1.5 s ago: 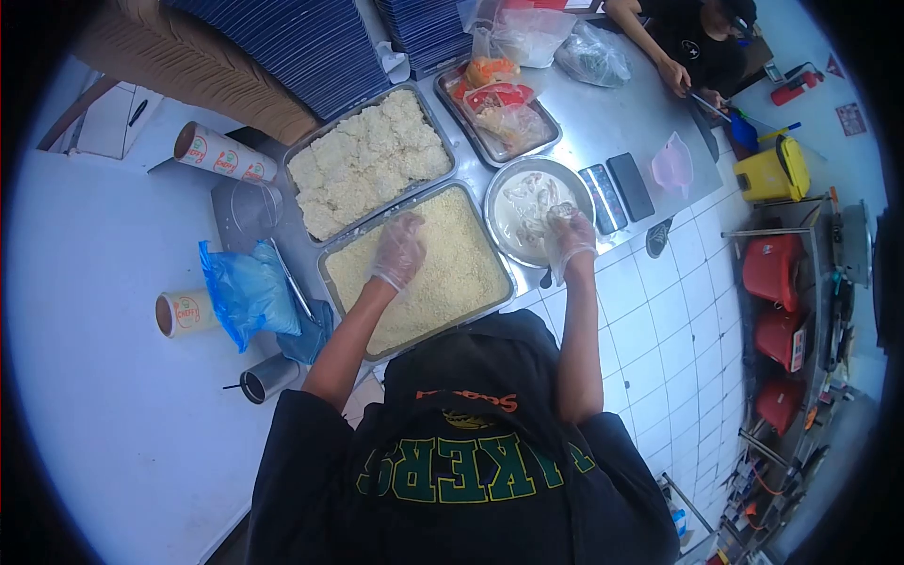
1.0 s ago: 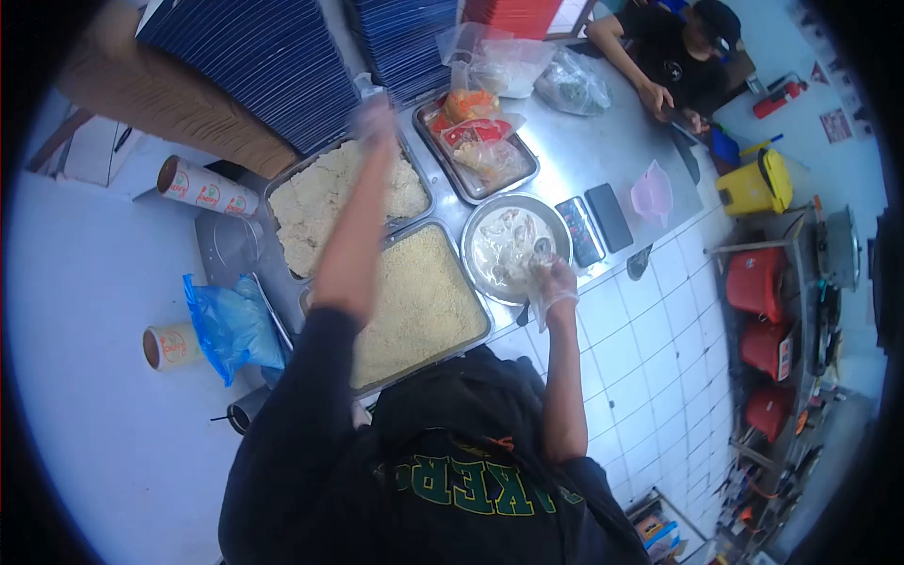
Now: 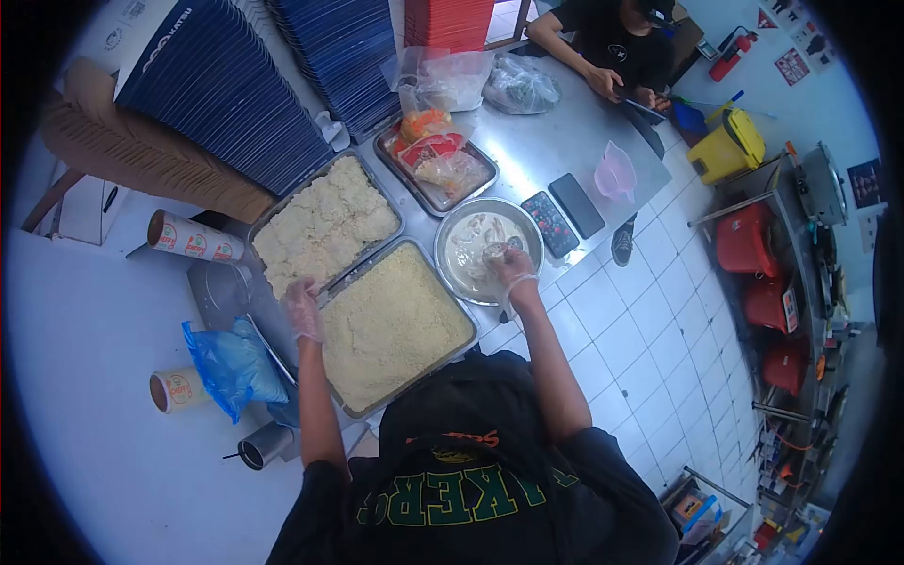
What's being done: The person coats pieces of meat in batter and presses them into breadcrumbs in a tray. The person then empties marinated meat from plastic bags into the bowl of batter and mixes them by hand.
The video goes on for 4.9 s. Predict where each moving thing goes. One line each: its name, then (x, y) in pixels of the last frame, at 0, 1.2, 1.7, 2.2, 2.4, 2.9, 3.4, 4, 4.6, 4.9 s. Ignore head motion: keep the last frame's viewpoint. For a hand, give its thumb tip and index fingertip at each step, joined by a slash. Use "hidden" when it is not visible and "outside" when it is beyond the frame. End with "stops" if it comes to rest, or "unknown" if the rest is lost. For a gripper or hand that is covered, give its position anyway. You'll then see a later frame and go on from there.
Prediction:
breaded meat piece: hidden hidden hidden (353, 321) (363, 320) (372, 313) (345, 291) (315, 230) hidden hidden
left hand: (305, 280)/(318, 281) (356, 308)/(351, 296) (356, 311)/(347, 323) (376, 328)/(359, 325) (379, 328)/(372, 328) (381, 328)/(361, 305) (347, 310)/(336, 287) (312, 246)/(316, 236) (315, 244)/(317, 232) (303, 253)/(304, 248)
right hand: (490, 259)/(489, 254) (499, 252)/(500, 243) (491, 255)/(491, 244) (491, 261)/(490, 253) (488, 265)/(489, 256) (491, 266)/(489, 259) (494, 263)/(493, 256) (504, 263)/(504, 256) (514, 262)/(515, 256) (508, 258)/(508, 252)

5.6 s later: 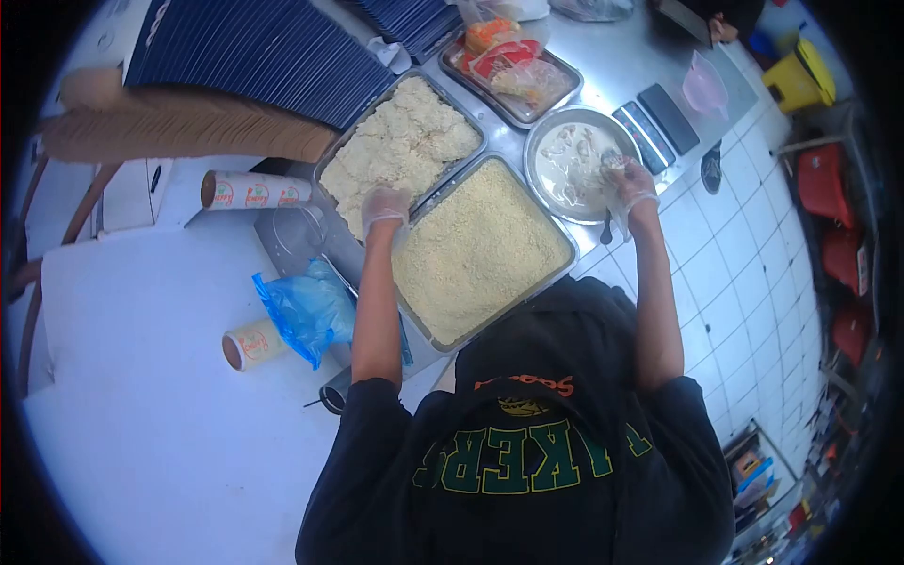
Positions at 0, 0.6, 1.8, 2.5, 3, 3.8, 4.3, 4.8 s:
left hand: (400, 190)/(393, 193) (404, 194)/(400, 194) (467, 256)/(466, 255) (463, 258)/(457, 274) (465, 264)/(460, 273) (572, 250)/(556, 245) (590, 223)/(585, 218) (505, 263)/(500, 265)
right hand: (607, 171)/(606, 162) (594, 168)/(593, 161) (562, 198)/(568, 181) (554, 178)/(564, 176) (559, 196)/(561, 185) (581, 139)/(574, 141) (567, 158)/(568, 154) (582, 210)/(570, 194)

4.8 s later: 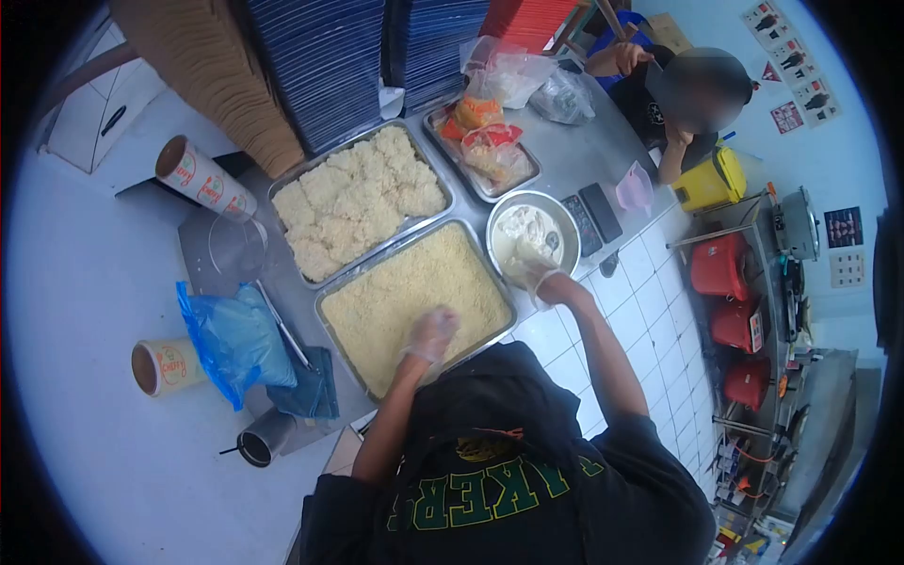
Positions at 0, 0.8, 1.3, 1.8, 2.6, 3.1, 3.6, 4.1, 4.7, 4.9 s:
left hand: (458, 319)/(449, 321) (573, 254)/(552, 255) (566, 253)/(556, 255) (500, 274)/(489, 275) (467, 299)/(458, 306) (455, 282)/(447, 292) (502, 105)/(479, 93) (500, 86)/(493, 87) (509, 78)/(494, 93) (508, 76)/(494, 94)
right hand: (524, 279)/(514, 266) (550, 212)/(530, 222) (550, 229)/(532, 238) (536, 263)/(536, 270) (525, 94)/(522, 88) (494, 86)/(493, 83) (508, 138)/(507, 136) (505, 106)/(517, 108) (517, 96)/(518, 105) (513, 94)/(514, 104)

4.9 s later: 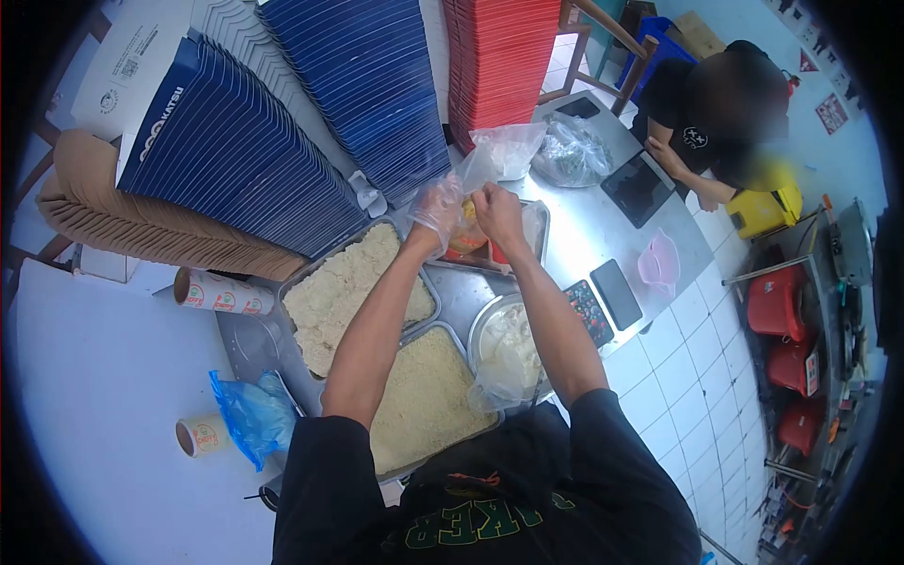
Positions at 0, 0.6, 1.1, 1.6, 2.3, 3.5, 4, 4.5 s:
clear plastic bag of orange marinated meat: (472, 202) (466, 212) (461, 217) (460, 222) (468, 220) (447, 222) stops
left hand: (460, 178)/(456, 196) (457, 203)/(453, 211) (471, 188)/(465, 197) (464, 199)/(461, 212) (454, 210)/(454, 215) (480, 214)/(465, 215) (444, 224)/(434, 218) (449, 220)/(450, 223)
right hand: (478, 191)/(484, 200) (471, 189)/(476, 198) (469, 191)/(475, 197) (463, 183)/(470, 191) (477, 174)/(486, 183) (471, 229)/(479, 230) (474, 237)/(479, 238) (505, 268)/(507, 269)

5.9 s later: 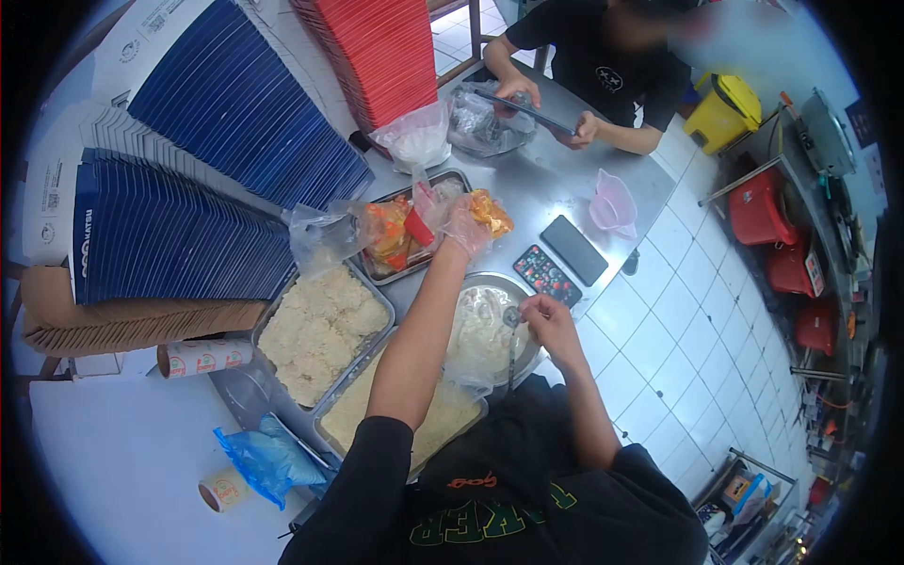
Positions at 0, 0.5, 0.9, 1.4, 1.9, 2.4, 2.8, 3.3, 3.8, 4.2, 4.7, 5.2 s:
orange marinated meat piece: (489, 213) (493, 212) (495, 213) (497, 211) (497, 211) (497, 210) (497, 212) (383, 213) (338, 226) hidden hidden hidden
left hand: (468, 195)/(484, 191) (470, 192)/(488, 191) (471, 194)/(491, 192) (469, 192)/(492, 191) (468, 192)/(491, 191) (469, 192)/(492, 190) (470, 193)/(494, 192) (344, 200)/(374, 190) (305, 217)/(328, 202) (349, 243)/(346, 250) (371, 385)/(369, 378) (370, 440)/(372, 440)
right hand: (524, 308)/(521, 312) (529, 319)/(527, 320) (529, 319)/(526, 324) (528, 319)/(526, 322) (527, 320)/(524, 322) (526, 319)/(524, 323) (523, 320)/(520, 324) (519, 322)/(515, 323) (515, 325)/(512, 328) (518, 322)/(517, 326) (501, 344)/(502, 343) (471, 406)/(475, 402)

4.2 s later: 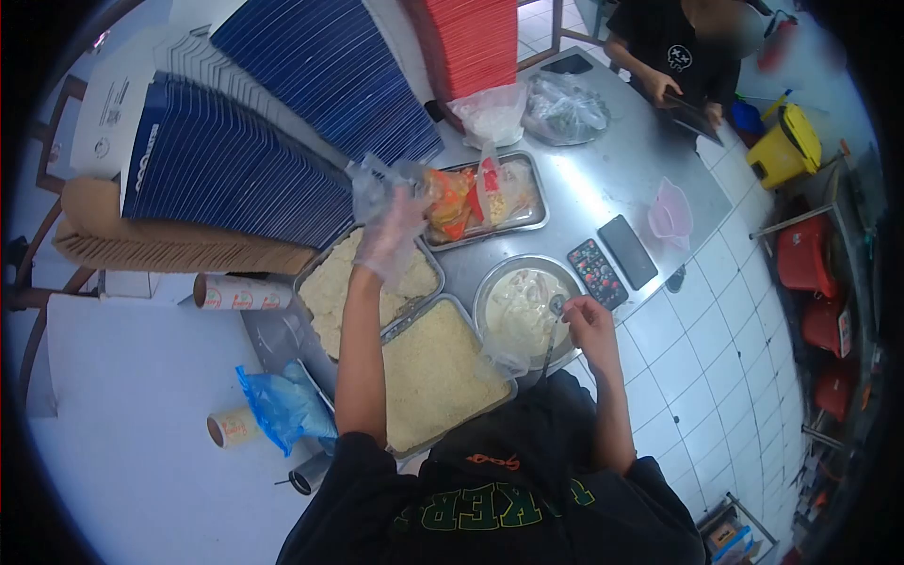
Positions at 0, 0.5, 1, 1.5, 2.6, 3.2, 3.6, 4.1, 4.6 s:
left hand: (417, 200)/(411, 208) (408, 346)/(408, 339) (394, 402)/(395, 402) (392, 412)/(393, 410) (530, 372)/(519, 370) (545, 396)/(540, 389) (494, 435)/(493, 430) (397, 436)/(403, 438) (406, 432)/(408, 433)
right hand: (568, 306)/(565, 311) (547, 324)/(548, 325) (506, 382)/(511, 378) (473, 428)/(478, 418) (522, 324)/(507, 320) (534, 313)/(523, 311) (508, 304)/(502, 290) (517, 311)/(527, 300) (539, 309)/(535, 290)

